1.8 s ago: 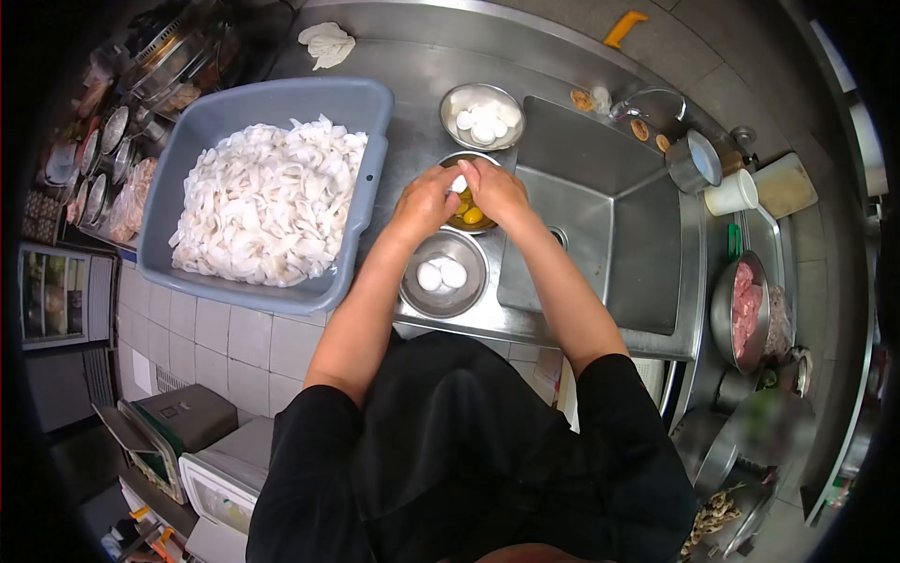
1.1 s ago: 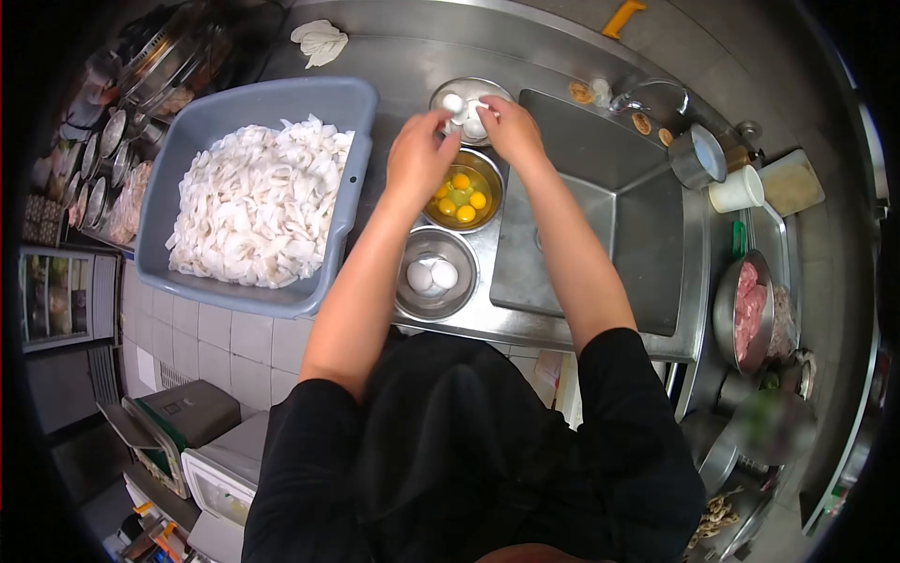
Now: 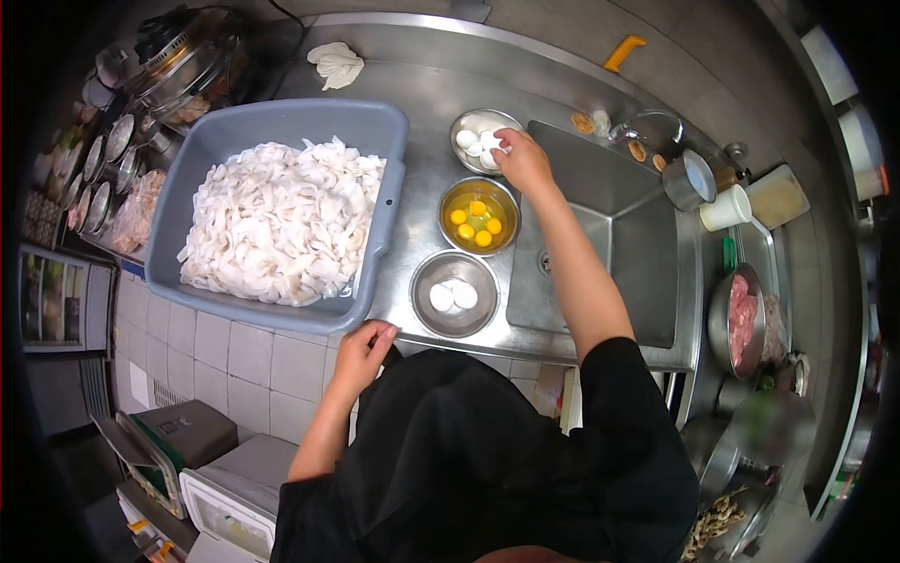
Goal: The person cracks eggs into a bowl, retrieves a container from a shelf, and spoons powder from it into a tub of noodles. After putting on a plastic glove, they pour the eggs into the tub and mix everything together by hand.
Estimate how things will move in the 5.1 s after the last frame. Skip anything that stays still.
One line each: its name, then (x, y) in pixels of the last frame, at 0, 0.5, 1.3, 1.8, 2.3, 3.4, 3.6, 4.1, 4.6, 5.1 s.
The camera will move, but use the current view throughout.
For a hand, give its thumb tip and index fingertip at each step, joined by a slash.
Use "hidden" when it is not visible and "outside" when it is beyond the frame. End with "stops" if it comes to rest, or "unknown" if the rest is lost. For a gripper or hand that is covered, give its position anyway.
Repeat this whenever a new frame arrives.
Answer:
cracked white eggshell: (465, 139) (478, 120) (501, 135) (499, 137) (489, 210) (467, 218) (470, 209) (501, 195) (491, 241) (488, 157)
left hand: (393, 328)/(390, 329) (345, 343)/(345, 349) (349, 334)/(349, 329) (347, 336)/(346, 328) (347, 336)/(348, 330) (347, 335)/(348, 333) (347, 334)/(348, 333) (346, 333)/(348, 336) (348, 328)/(349, 340) (361, 328)/(359, 336)
right hand: (494, 149)/(497, 133) (472, 124)/(480, 108) (494, 118)/(501, 128) (501, 121)/(498, 128) (493, 205)/(489, 198) (471, 211)/(464, 209) (473, 202)/(464, 200) (508, 189)/(502, 184) (498, 232)/(498, 229) (516, 168)/(516, 163)

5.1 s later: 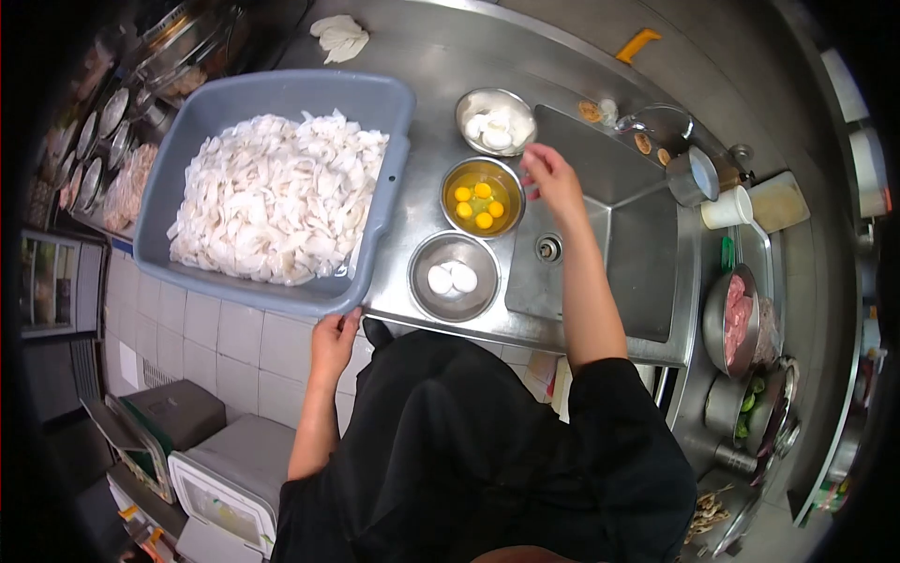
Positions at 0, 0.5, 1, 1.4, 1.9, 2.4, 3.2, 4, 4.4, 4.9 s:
white egg / eggshell: (463, 279) (496, 270) (529, 261) (528, 266) (551, 254) (526, 317) (512, 325) (520, 265) (512, 257) (500, 215)
whole white egg: (439, 280) (439, 280) (439, 280) (469, 287) (339, 32) (337, 38) stops
left hand: (356, 309)/(353, 318) (417, 275)/(405, 287) (436, 284)/(423, 267) (465, 296)/(472, 268) (347, 39)/(341, 26) (317, 54)/(316, 45) (336, 16)/(341, 4) (358, 344)/(370, 296) (426, 331)/(430, 315) (501, 233)/(496, 195)
right hand: (525, 151)/(524, 145) (440, 287)/(440, 259) (533, 265)/(527, 243) (534, 268)/(526, 249) (556, 253)/(553, 233) (522, 304)/(532, 294) (508, 317)/(520, 300) (516, 274)/(526, 250) (508, 266)/(523, 241) (516, 183)/(491, 205)

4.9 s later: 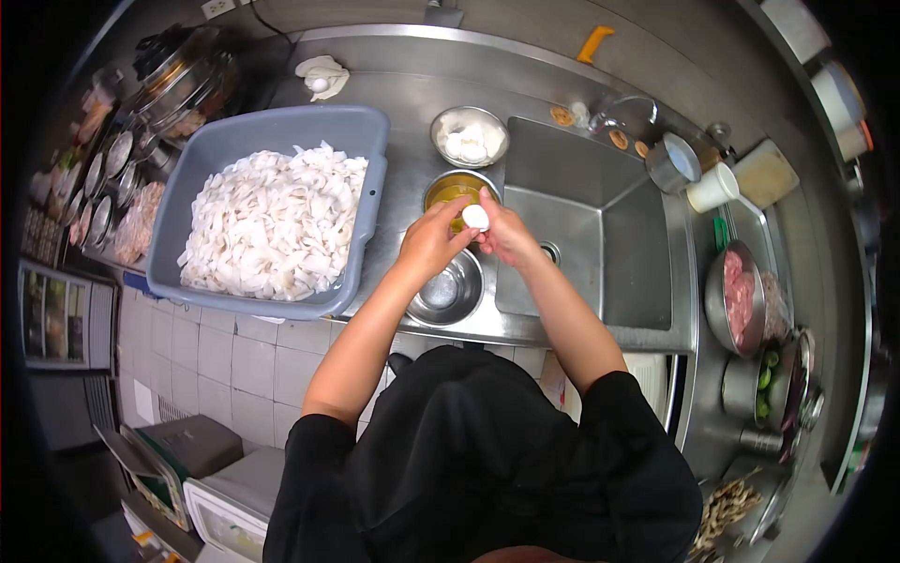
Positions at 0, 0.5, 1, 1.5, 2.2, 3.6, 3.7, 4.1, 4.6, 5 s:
white egg / eggshell: (475, 217) (465, 202) (465, 204) (457, 207) (440, 199) (443, 244) (444, 246) (466, 206) (453, 207) (448, 211)
left hand: (474, 230)/(466, 197) (472, 211)/(466, 183) (473, 211)/(468, 185) (459, 217)/(459, 189) (431, 202)/(441, 194) (429, 251)/(433, 246) (429, 252)/(432, 247) (414, 275)/(415, 270) (375, 317)/(376, 312) (370, 325)/(372, 321)
right hand: (485, 185)/(466, 209) (466, 173)/(460, 191) (465, 174)/(463, 192) (459, 182)/(462, 191) (475, 148)/(464, 159) (437, 263)/(446, 222) (436, 264)/(446, 223) (466, 220)/(469, 192) (461, 213)/(455, 192) (457, 213)/(449, 195)

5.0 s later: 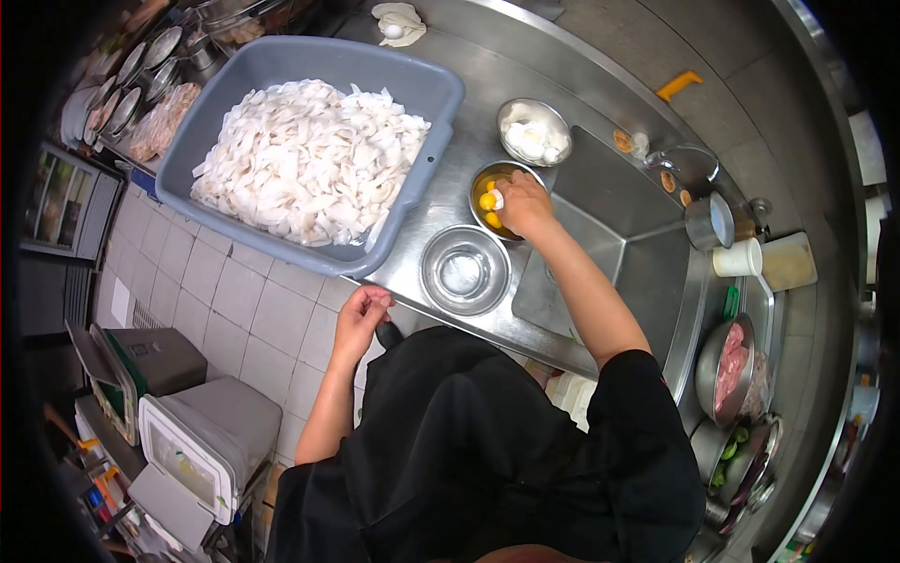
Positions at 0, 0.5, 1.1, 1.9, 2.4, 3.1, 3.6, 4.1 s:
white egg / eggshell: (495, 200) (487, 196) (528, 180) (521, 218) (501, 194) (493, 193) (544, 172) (549, 195)
right hand: (503, 206)/(501, 185) (485, 209)/(490, 183) (519, 195)/(529, 170) (523, 228)/(527, 203) (501, 203)/(506, 179) (489, 202)/(499, 181) (535, 184)/(547, 160) (544, 206)/(549, 181)

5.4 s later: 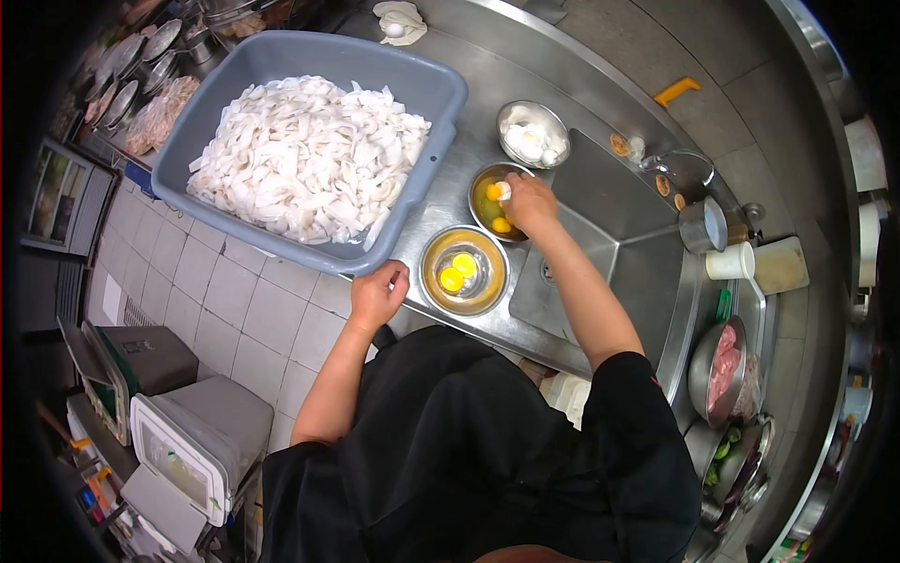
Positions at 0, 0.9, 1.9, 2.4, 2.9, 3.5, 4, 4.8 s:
white egg / eggshell: (503, 190) (495, 190) (483, 251) (523, 194) (502, 190) (525, 178) (533, 193) (514, 196)
right hand: (505, 199)/(511, 178) (492, 202)/(502, 184) (487, 260)/(483, 230) (525, 201)/(530, 184) (507, 196)/(513, 178) (517, 188)/(532, 172) (528, 208)/(539, 173) (525, 200)/(520, 180)

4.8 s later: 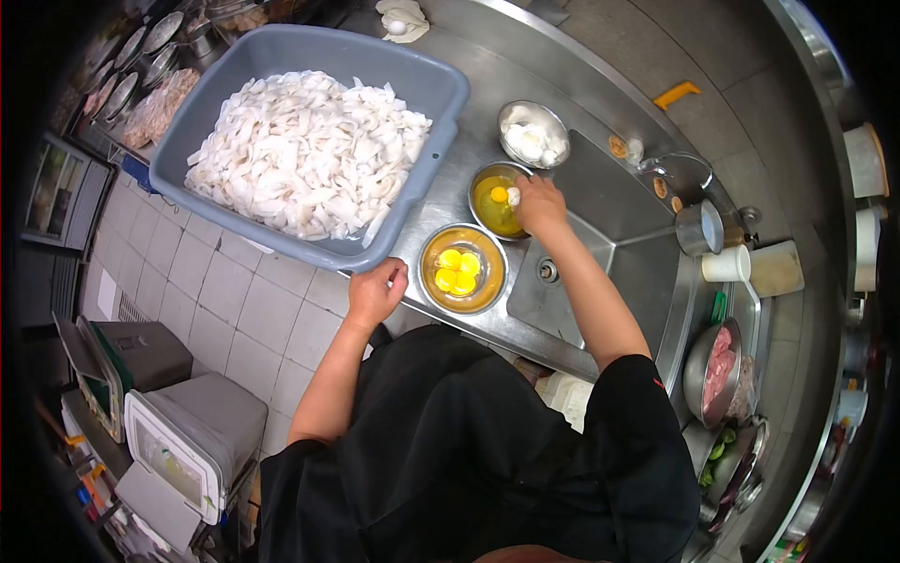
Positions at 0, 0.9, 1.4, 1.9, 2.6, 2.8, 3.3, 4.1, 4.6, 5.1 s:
white egg / eggshell: (513, 196) (494, 197) (487, 202) (496, 194) (566, 154) (566, 154) (543, 180) (536, 185) stops
right hand: (525, 199)/(520, 179) (499, 204)/(503, 181) (489, 211)/(495, 191) (492, 203)/(502, 183) (554, 167)/(570, 141) (555, 167)/(572, 141) (536, 188)/(550, 170) (530, 194)/(546, 174) (525, 204)/(538, 180) (533, 207)/(534, 182)

